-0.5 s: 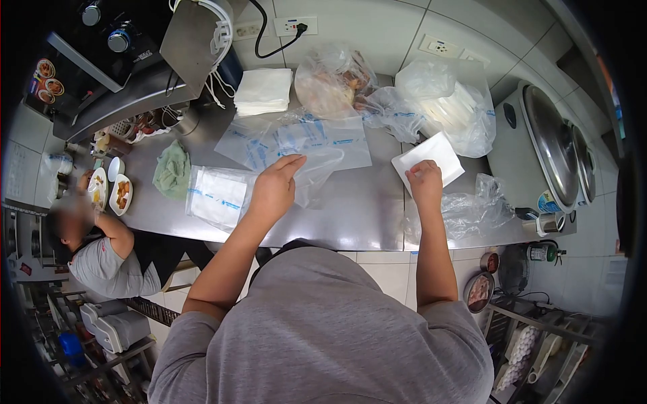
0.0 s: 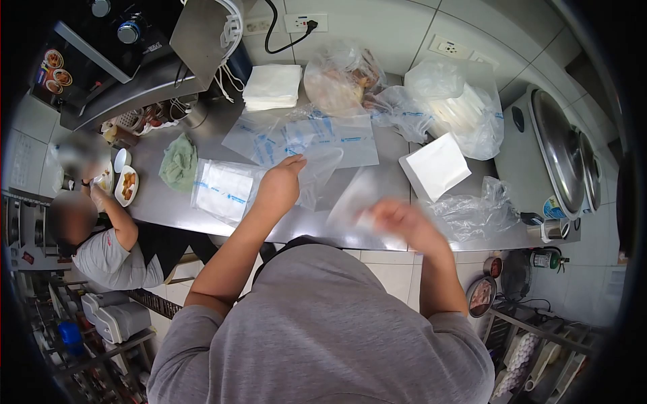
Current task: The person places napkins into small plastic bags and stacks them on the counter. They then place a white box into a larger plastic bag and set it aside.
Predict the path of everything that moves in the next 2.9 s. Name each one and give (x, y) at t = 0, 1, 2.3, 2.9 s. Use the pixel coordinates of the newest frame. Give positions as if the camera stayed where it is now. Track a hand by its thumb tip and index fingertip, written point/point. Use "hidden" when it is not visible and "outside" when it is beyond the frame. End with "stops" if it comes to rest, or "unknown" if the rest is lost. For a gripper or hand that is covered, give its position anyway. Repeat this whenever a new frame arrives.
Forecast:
white paper napkin: (356, 200) (341, 175) (219, 194) (207, 191)
small clear plastic bag with blue print: (316, 174) (340, 160) (221, 194) (210, 191)
stack of bagged napkins: (225, 192) (225, 192) (215, 187) (208, 191)
left hand: (292, 177)/(303, 161) (332, 195)/(338, 156) (200, 196)/(204, 179) (193, 193)/(199, 173)
right hand: (375, 228)/(373, 223) (342, 207)/(330, 181) (228, 196)/(233, 193) (219, 199)/(228, 198)

